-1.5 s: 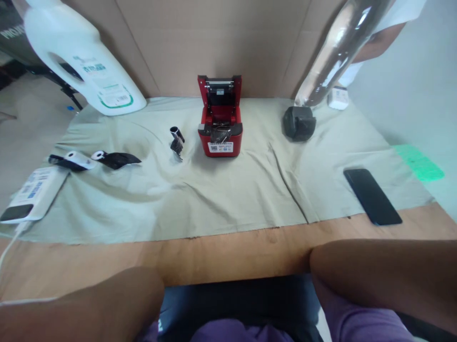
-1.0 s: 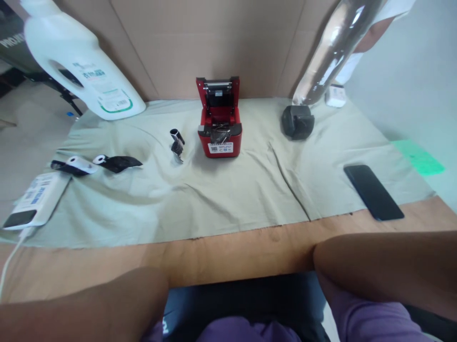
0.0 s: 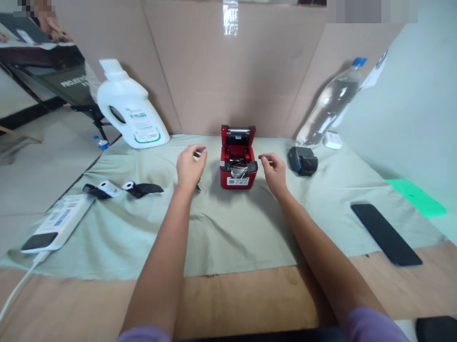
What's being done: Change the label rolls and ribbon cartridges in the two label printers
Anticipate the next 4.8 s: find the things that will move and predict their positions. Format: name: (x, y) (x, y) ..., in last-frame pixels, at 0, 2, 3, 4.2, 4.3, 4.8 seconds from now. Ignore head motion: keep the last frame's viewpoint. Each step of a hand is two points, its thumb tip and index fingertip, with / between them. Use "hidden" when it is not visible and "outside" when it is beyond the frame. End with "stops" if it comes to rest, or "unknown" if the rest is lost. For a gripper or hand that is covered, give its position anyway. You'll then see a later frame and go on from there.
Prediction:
label roll with black tail: (141, 189) (147, 172) (242, 164) hidden hidden hidden
left hand: (204, 152)/(206, 150) (190, 163)/(195, 162) (237, 163)/(242, 163) (224, 159)/(223, 146) stops
right hand: (264, 158)/(258, 158) (144, 165)/(147, 162) (245, 147)/(245, 148) (253, 159)/(250, 147) stops

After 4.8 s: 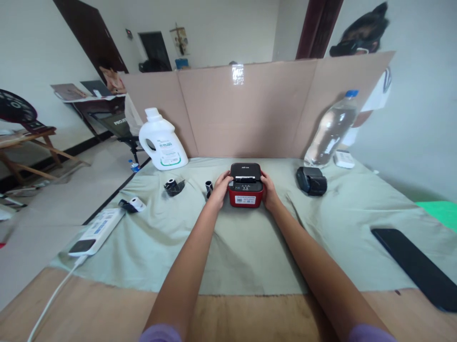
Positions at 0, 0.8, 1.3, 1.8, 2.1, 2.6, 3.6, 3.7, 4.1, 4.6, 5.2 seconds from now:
red label printer with black lid: (246, 187) (246, 187) (247, 184) (191, 146) (184, 161) (173, 167) (174, 172) stops
small black label printer: (311, 181) (311, 181) (311, 181) (311, 181) (311, 181) (311, 181) (311, 181) (311, 181) (309, 180) (305, 179) (252, 195)
thin black roll with shiny tail: (208, 189) (208, 189) (208, 189) (208, 189) (208, 189) (208, 189) (208, 189) (208, 189) (208, 190) (207, 191) (192, 201)
left hand: (232, 178)/(231, 170) (233, 179)/(235, 173) (236, 179)/(239, 177) (179, 144)/(182, 145) (172, 158)/(175, 159) (161, 162)/(164, 163) (157, 166)/(158, 164) (158, 167)/(158, 161) (224, 190)/(222, 180) (213, 188)/(209, 182) (198, 192)/(197, 183)
right hand: (260, 177)/(257, 170) (260, 178)/(257, 171) (247, 200)/(258, 171) (188, 162)/(197, 132) (182, 173)/(186, 149) (172, 177)/(177, 156) (184, 176)/(185, 162) (201, 174)/(202, 165) (307, 179)/(324, 173) (297, 182)/(324, 168) (246, 201)/(266, 181)

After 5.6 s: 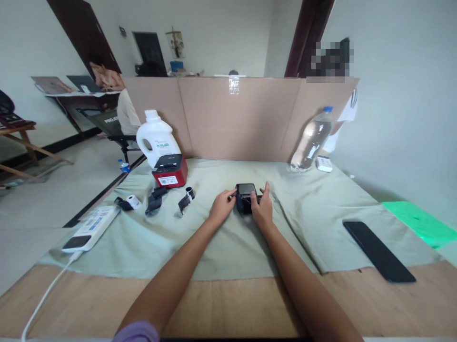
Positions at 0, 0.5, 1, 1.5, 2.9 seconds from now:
right hand: (252, 191)/(266, 183) (258, 189)/(261, 184) (259, 186)/(258, 185) (258, 187)/(257, 186) (255, 190)/(253, 192)

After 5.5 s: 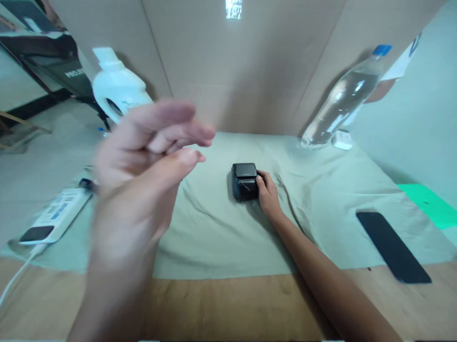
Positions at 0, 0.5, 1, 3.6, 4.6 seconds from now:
small black label printer: (245, 181) (245, 178) (245, 180) (233, 181) (233, 181)
thin black roll with shiny tail: (171, 183) (171, 183) (171, 183) (171, 183) (162, 178)
white-cored roll with curled black tail: hidden hidden hidden (199, 161) (194, 181)
left hand: (172, 181)/(152, 145) (230, 177)/(230, 176) (230, 181)/(234, 178) (230, 187)/(234, 185) (233, 188)/(236, 180)
right hand: (259, 176)/(254, 172) (258, 176)/(254, 172) (258, 177)/(254, 172) (189, 162)/(189, 157) (169, 176)/(168, 171)

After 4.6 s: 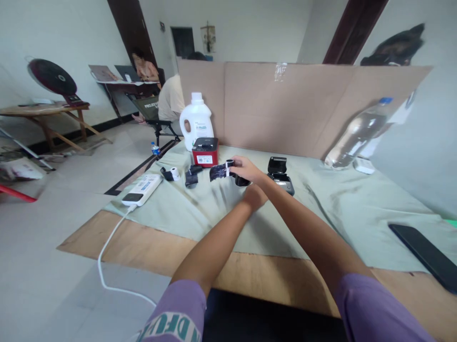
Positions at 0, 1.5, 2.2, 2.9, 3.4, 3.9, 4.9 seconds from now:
small black label printer: (280, 178) (285, 185) (284, 184) (282, 182) (281, 184) (301, 182) (338, 178)
thin black roll with shiny tail: (224, 170) (279, 181) (279, 182) hidden hidden hidden hidden
left hand: (270, 189)/(271, 184) (275, 182)/(263, 172) (279, 191)/(281, 184) (283, 196)/(284, 187) (283, 196)/(285, 188) (284, 200)/(287, 195) (263, 163)/(268, 163)
right hand: (229, 169)/(227, 167) (280, 180)/(275, 175) (280, 178)/(278, 175) (283, 168)/(283, 163) (281, 178)/(278, 171) unknown

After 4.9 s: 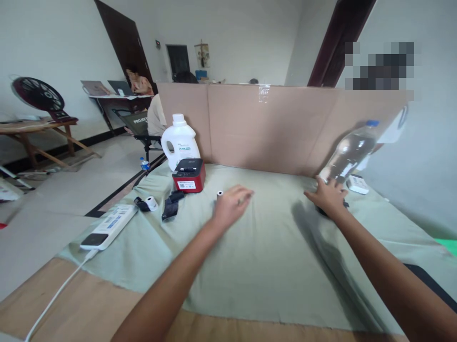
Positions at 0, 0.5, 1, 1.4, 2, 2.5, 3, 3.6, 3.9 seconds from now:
red label printer with black lid: (189, 176) (189, 175) (206, 164) (265, 186) (264, 196) stops
left hand: (245, 195)/(251, 195) (176, 176)/(178, 176) unknown
right hand: (303, 191)/(314, 178) (194, 190)/(200, 175) (209, 175)/(212, 156) (266, 201)/(278, 178) (264, 213)/(279, 191) (266, 212)/(277, 191) (266, 213)/(276, 191) (275, 182)/(278, 169) (271, 186)/(265, 187)

